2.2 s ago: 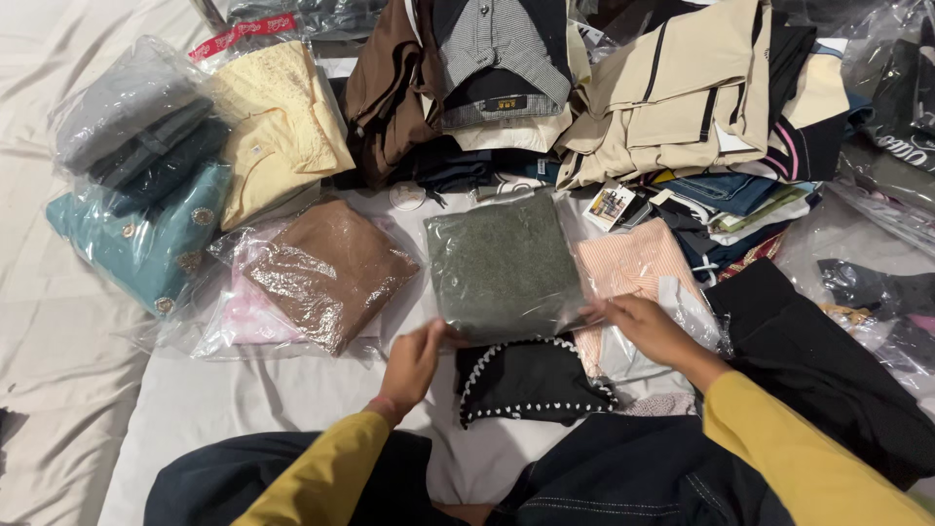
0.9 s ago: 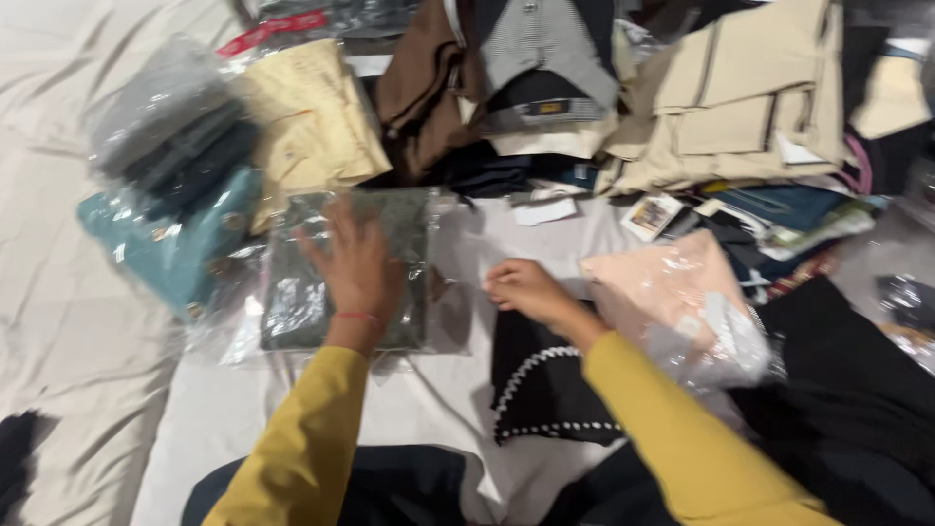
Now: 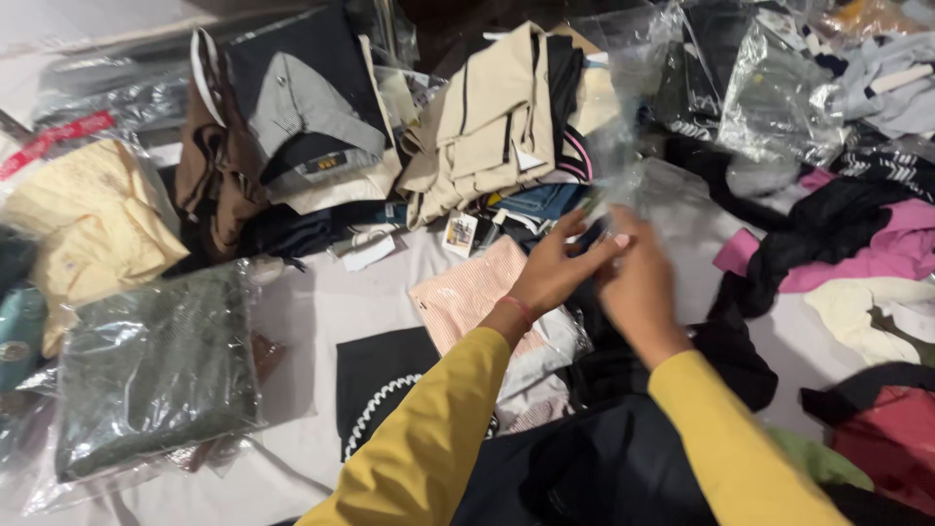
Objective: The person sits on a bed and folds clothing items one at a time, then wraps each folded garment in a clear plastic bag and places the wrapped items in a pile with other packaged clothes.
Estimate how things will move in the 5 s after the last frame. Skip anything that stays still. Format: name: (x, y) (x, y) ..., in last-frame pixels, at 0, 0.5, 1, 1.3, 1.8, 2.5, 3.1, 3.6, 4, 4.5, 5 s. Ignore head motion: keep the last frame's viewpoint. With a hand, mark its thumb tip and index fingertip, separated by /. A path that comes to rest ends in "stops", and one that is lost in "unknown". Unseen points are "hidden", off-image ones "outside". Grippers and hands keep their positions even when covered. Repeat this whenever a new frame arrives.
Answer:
clear plastic bag with gold print: (621, 153) (375, 290) (383, 323) (385, 325) (385, 325) (385, 325) (385, 325) (385, 325) (385, 325) (365, 365) (412, 412)
navy shirt with gray striped collar: (307, 99) (307, 99) (307, 99) (307, 99) (307, 99) (310, 97) (308, 106) (286, 90) (360, 229) (412, 307) (453, 288)
left hand: (610, 244)/(582, 218) (340, 275)/(328, 274) (379, 264)/(364, 233) (433, 248)/(431, 240) (385, 210)/(391, 216) (286, 141)/(264, 159) (297, 153)/(261, 157) (275, 127)/(258, 143) (327, 268)/(355, 279) (398, 411)/(417, 376) (360, 400)/(368, 406)
right hand: (609, 258)/(615, 209) (440, 324)/(433, 272) (477, 230)/(449, 194) (501, 188)/(483, 157) (475, 204)/(479, 169) (363, 105)/(407, 101) (318, 108)/(364, 120) (278, 70)/(286, 75) (407, 206)/(446, 219) (427, 331)/(445, 305) (498, 319)/(513, 270)

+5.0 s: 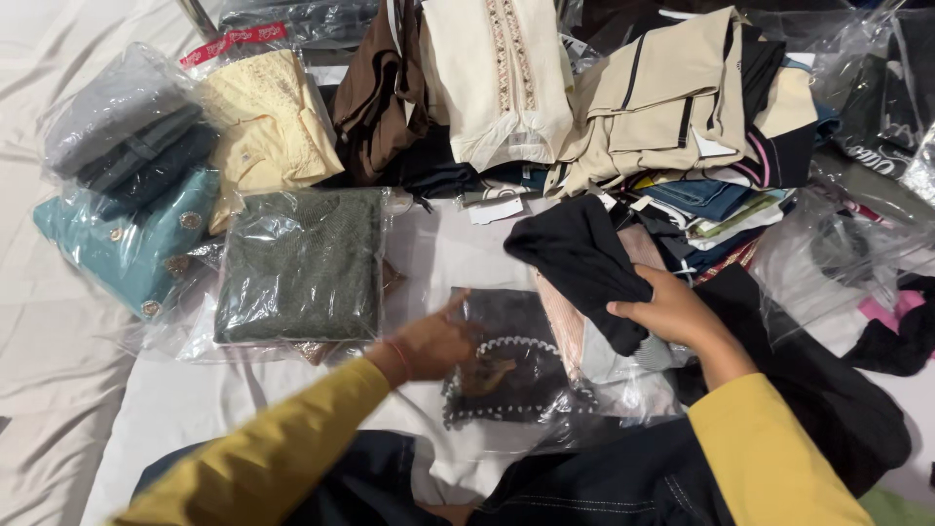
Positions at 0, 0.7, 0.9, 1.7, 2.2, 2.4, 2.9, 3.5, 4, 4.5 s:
clear plastic bag with gold print: (511, 373) (431, 258) (453, 249) (453, 233) (496, 238) (488, 244) (501, 290) (501, 282) (507, 301) (502, 278)
navy shirt with gray striped collar: (581, 266) (581, 302) (561, 360) (542, 342) (516, 251) (513, 243) (500, 283) (500, 274) (504, 287) (502, 278)
left hand: (463, 348)/(465, 355) (520, 396)/(489, 329) (494, 353)/(492, 311) (472, 288)/(487, 262) (542, 333)/(573, 303) (527, 355)/(564, 329) (446, 304)/(439, 296) (456, 312)/(462, 317) (464, 396)/(474, 368) (432, 336)/(453, 299)
right hand: (611, 307)/(635, 264) (617, 342)/(620, 303) (618, 393)/(613, 338) (572, 370)/(574, 326) (532, 319)/(545, 302) (523, 306)/(556, 267) (529, 326)/(542, 281) (465, 324)/(512, 264) (629, 355)/(585, 330) (587, 299)/(584, 317)

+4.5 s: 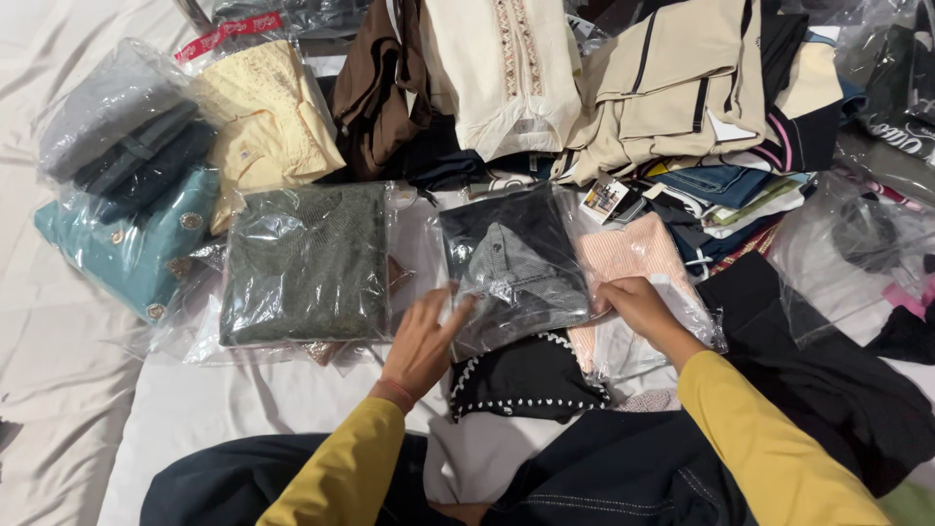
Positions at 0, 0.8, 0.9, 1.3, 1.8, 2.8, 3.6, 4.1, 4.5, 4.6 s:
clear plastic bag with gold print: (511, 270) (306, 205) (294, 224) stops
navy shirt with gray striped collar: (511, 270) (305, 205) (294, 231) stops
black top with white trim: (526, 377) (526, 377) (526, 377) (515, 350) (524, 316) (664, 331) (870, 366) (640, 331) (649, 370) (697, 358)
clear plastic bag with white logo: (850, 251) (850, 251) (850, 251) (850, 251) (850, 251) (850, 251) (870, 257) (577, 229) (548, 242) (564, 260)
left hand: (441, 332)/(462, 294) (213, 119)/(146, 94) (277, 179)/(233, 145) (496, 341)/(462, 317) (512, 294)/(533, 296) (641, 349)/(659, 328) (778, 244)/(788, 231) (530, 279)/(583, 234) (473, 301)/(506, 261) (467, 283)/(472, 256)
right hand: (599, 290)/(596, 308) (377, 233)/(385, 219) (370, 259)/(381, 251) (532, 338)/(540, 331) (567, 301)/(558, 289) (634, 281)/(625, 303) (828, 330)/(871, 308) (588, 307)/(593, 281) (632, 349)/(633, 329) (678, 334)/(684, 316)

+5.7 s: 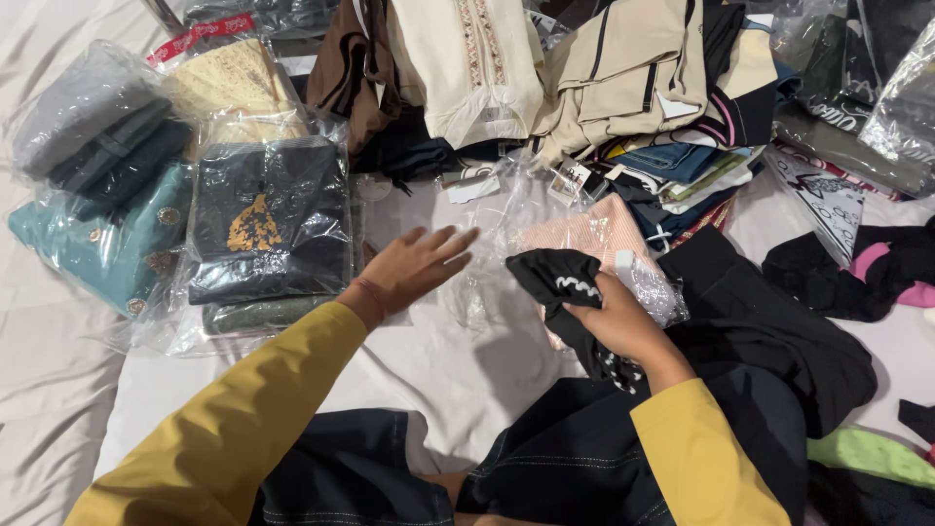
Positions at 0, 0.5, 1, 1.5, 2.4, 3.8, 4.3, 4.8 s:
black top with white trim: (577, 310) (544, 348) (527, 355) (505, 336) (511, 255) (484, 278) (472, 233) (478, 253)
clear plastic bag with white logo: (504, 241) (493, 230) (491, 223) (537, 231) (502, 233) (493, 288) (515, 260) (487, 297)
left hand: (438, 273)/(470, 253) (429, 252)/(448, 240) (427, 240)/(427, 238) (491, 243)/(499, 233) (464, 201)/(426, 181) (418, 279)/(432, 279) (462, 239)/(466, 215) (401, 326)/(442, 291)
right hand: (565, 304)/(565, 277) (539, 355)/(535, 324) (524, 360)/(519, 330) (506, 333)/(503, 305) (505, 243)/(502, 224) (455, 310)/(473, 249) (483, 236)/(484, 221) (473, 413)/(459, 412)

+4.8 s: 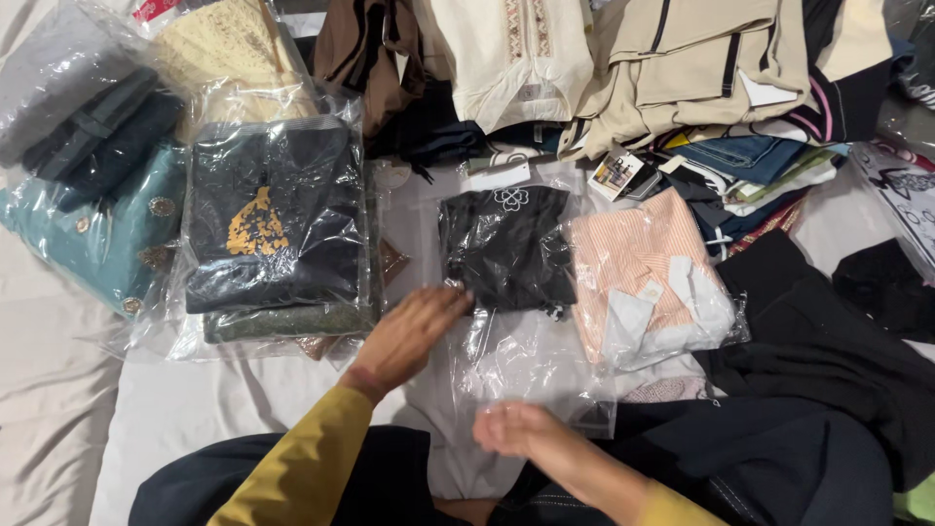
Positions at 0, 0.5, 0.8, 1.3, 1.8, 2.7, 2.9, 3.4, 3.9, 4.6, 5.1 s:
black top with white trim: (505, 248) (501, 256) (507, 272) (506, 259) (494, 278) (533, 297) (637, 297) (565, 248) (483, 226) stops
clear plastic bag with white logo: (514, 300) (502, 257) (507, 269) (506, 256) (494, 275) (533, 294) (637, 292) (565, 248) (483, 226) stops
peach striped shirt in plastic bag: (649, 281) (649, 281) (649, 281) (649, 281) (649, 281) (649, 281) (649, 281) (575, 229) (512, 176) stops
black trousers: (825, 336) (825, 336) (825, 336) (825, 336) (825, 336) (825, 336) (825, 336) (825, 336) (825, 336) (864, 363) (678, 308)
left hand: (420, 329)/(465, 293) (446, 329)/(449, 330) (431, 321)/(464, 278) (425, 229)/(435, 236) (493, 269)/(481, 227) (490, 264)/(477, 266) (555, 265)/(515, 262) (510, 247)/(499, 246) (612, 292)/(585, 278) (753, 294)/(737, 289) (550, 270)/(564, 260)
right hand: (498, 429)/(482, 425) (600, 331)/(593, 323) (585, 266)/(594, 293) (646, 226)/(607, 219) (499, 263)/(505, 221) (568, 260)/(583, 252) (672, 256)/(689, 249) (609, 248)/(611, 231) (654, 281)/(653, 275) (911, 392)/(893, 371) (766, 281)/(803, 232)

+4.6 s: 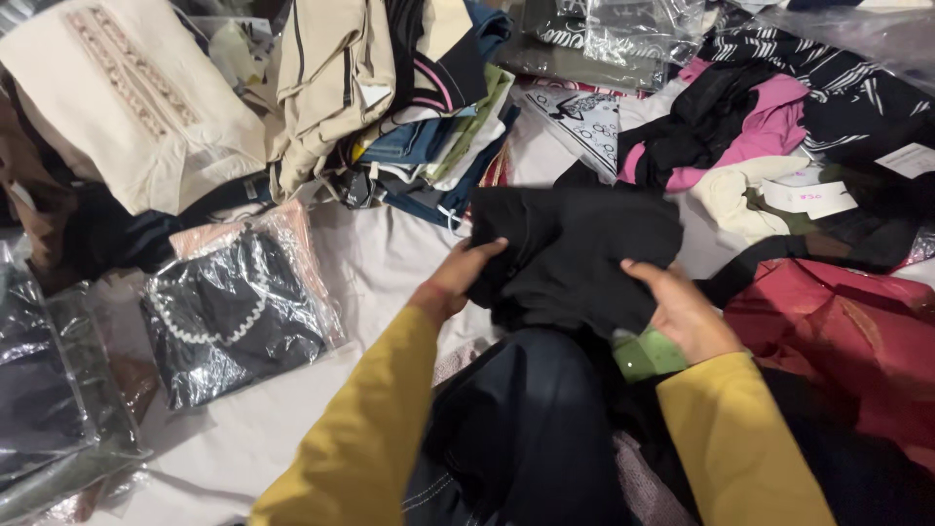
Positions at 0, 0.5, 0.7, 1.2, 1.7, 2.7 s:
black trousers: (573, 263) (314, 313) (231, 320) (292, 310) (257, 326) (313, 310)
left hand: (502, 240)/(502, 238) (258, 314)/(282, 295) (169, 367)/(177, 348) (214, 379)/(217, 358) (180, 382)/(110, 354) (258, 342)/(249, 353)
right hand: (631, 265)/(623, 253) (438, 240)/(430, 191) (375, 268)/(363, 237) (221, 385)/(263, 304) (273, 364)/(276, 343) (469, 237)/(478, 230)

